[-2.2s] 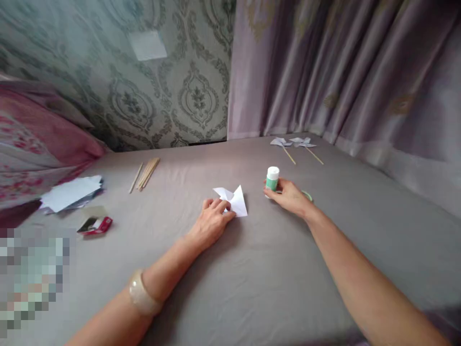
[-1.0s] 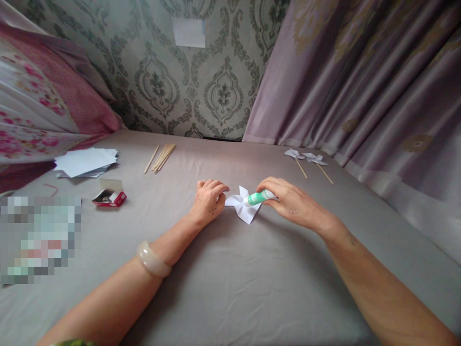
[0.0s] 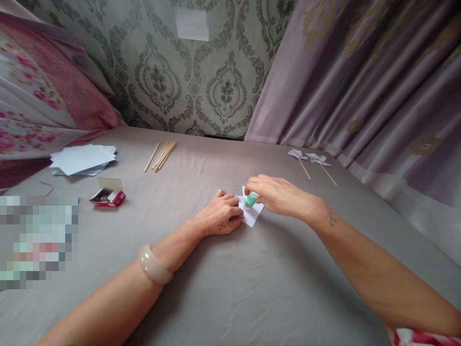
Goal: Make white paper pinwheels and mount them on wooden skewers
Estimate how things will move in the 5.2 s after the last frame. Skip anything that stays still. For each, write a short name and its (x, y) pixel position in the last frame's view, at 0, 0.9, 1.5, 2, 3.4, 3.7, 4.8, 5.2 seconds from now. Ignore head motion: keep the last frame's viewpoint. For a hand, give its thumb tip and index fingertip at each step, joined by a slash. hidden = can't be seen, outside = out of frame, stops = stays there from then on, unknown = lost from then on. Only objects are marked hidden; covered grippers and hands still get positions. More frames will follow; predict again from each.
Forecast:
green and white glue stick: (252, 199) (261, 198) (305, 184) (297, 195) stops
right hand: (256, 199)/(249, 200) (265, 198)/(260, 195) (299, 184)/(289, 186) (284, 202)/(289, 201) (252, 220)/(250, 222) (252, 219)/(249, 220) (251, 203)/(250, 207) (249, 203)/(248, 206)

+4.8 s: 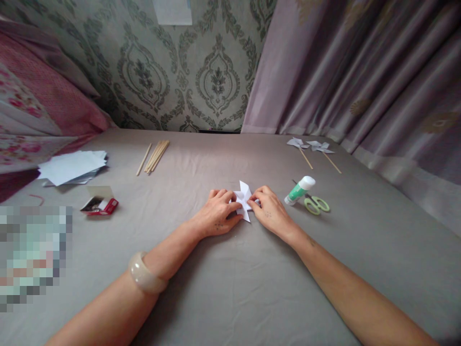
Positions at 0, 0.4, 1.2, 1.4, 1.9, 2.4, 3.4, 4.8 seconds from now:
left hand: (242, 216)/(243, 211) (241, 217)/(243, 211) (241, 217)/(243, 211) (241, 216)/(242, 212) (240, 217)/(243, 212) (241, 217)/(243, 212) (241, 217)/(243, 212) (227, 187)/(225, 190)

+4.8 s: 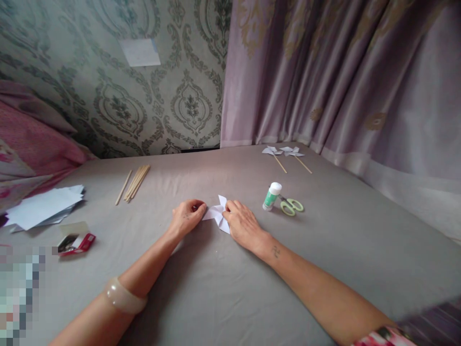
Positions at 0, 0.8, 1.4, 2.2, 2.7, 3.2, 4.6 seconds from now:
white paper pinwheel: (219, 213) (222, 213) (219, 200) (229, 204) (227, 208) (223, 208) (183, 186)
left hand: (206, 204)/(206, 207) (217, 207)/(216, 209) (210, 198)/(208, 199) (226, 207)/(226, 206) (230, 210)/(229, 209) (224, 211)/(225, 210) (180, 188)/(178, 184)
right hand: (229, 217)/(224, 222) (231, 219)/(223, 220) (235, 201)/(243, 193) (233, 201)/(235, 201) (230, 204)/(231, 206) (228, 209)/(229, 211) (229, 206)/(227, 217)

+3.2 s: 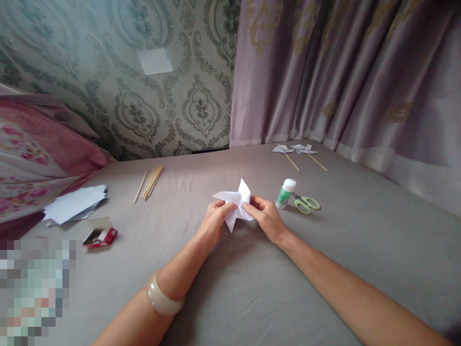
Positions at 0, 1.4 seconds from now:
white paper pinwheel: (236, 204) (196, 183)
left hand: (237, 207)/(238, 207) (194, 185)/(192, 181)

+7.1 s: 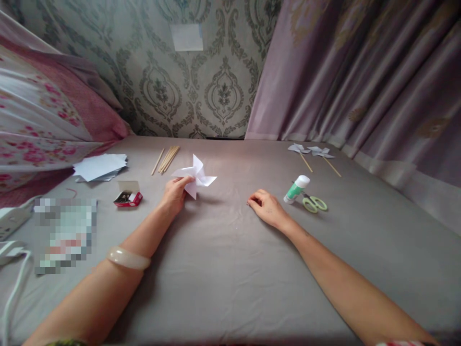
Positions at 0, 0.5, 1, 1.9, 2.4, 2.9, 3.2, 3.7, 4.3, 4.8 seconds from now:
white paper pinwheel: (195, 177) (229, 176) (236, 178) (232, 178) (231, 180) (241, 184) (248, 188) stops
small metal thumbtack: (248, 202) (248, 204) (249, 200) (250, 197) (251, 199) (261, 189) (254, 192) stops
left hand: (196, 179)/(193, 178) (227, 178)/(224, 177) (235, 181)/(233, 181) (231, 180)/(229, 178) (229, 180)/(229, 179) (241, 185)/(240, 185) (249, 188)/(247, 187) (253, 189)/(250, 188) stops
right hand: (250, 201)/(248, 204) (252, 206)/(246, 208) (250, 202)/(247, 204) (251, 202)/(247, 201) (253, 200)/(249, 203) (263, 189)/(262, 191) (256, 192)/(254, 194) stops

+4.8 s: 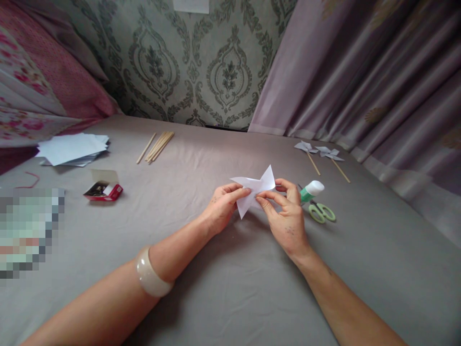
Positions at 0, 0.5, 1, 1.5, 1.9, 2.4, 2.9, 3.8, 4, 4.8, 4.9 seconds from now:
left hand: (253, 191)/(252, 192) (255, 198)/(257, 194) (258, 199)/(260, 191) (256, 199)/(259, 194) (257, 201)/(260, 195) (259, 201)/(260, 197) (261, 199)/(262, 195) (261, 202)/(258, 200) (260, 201)/(257, 200) (261, 198)/(258, 196) (261, 198)/(258, 195)

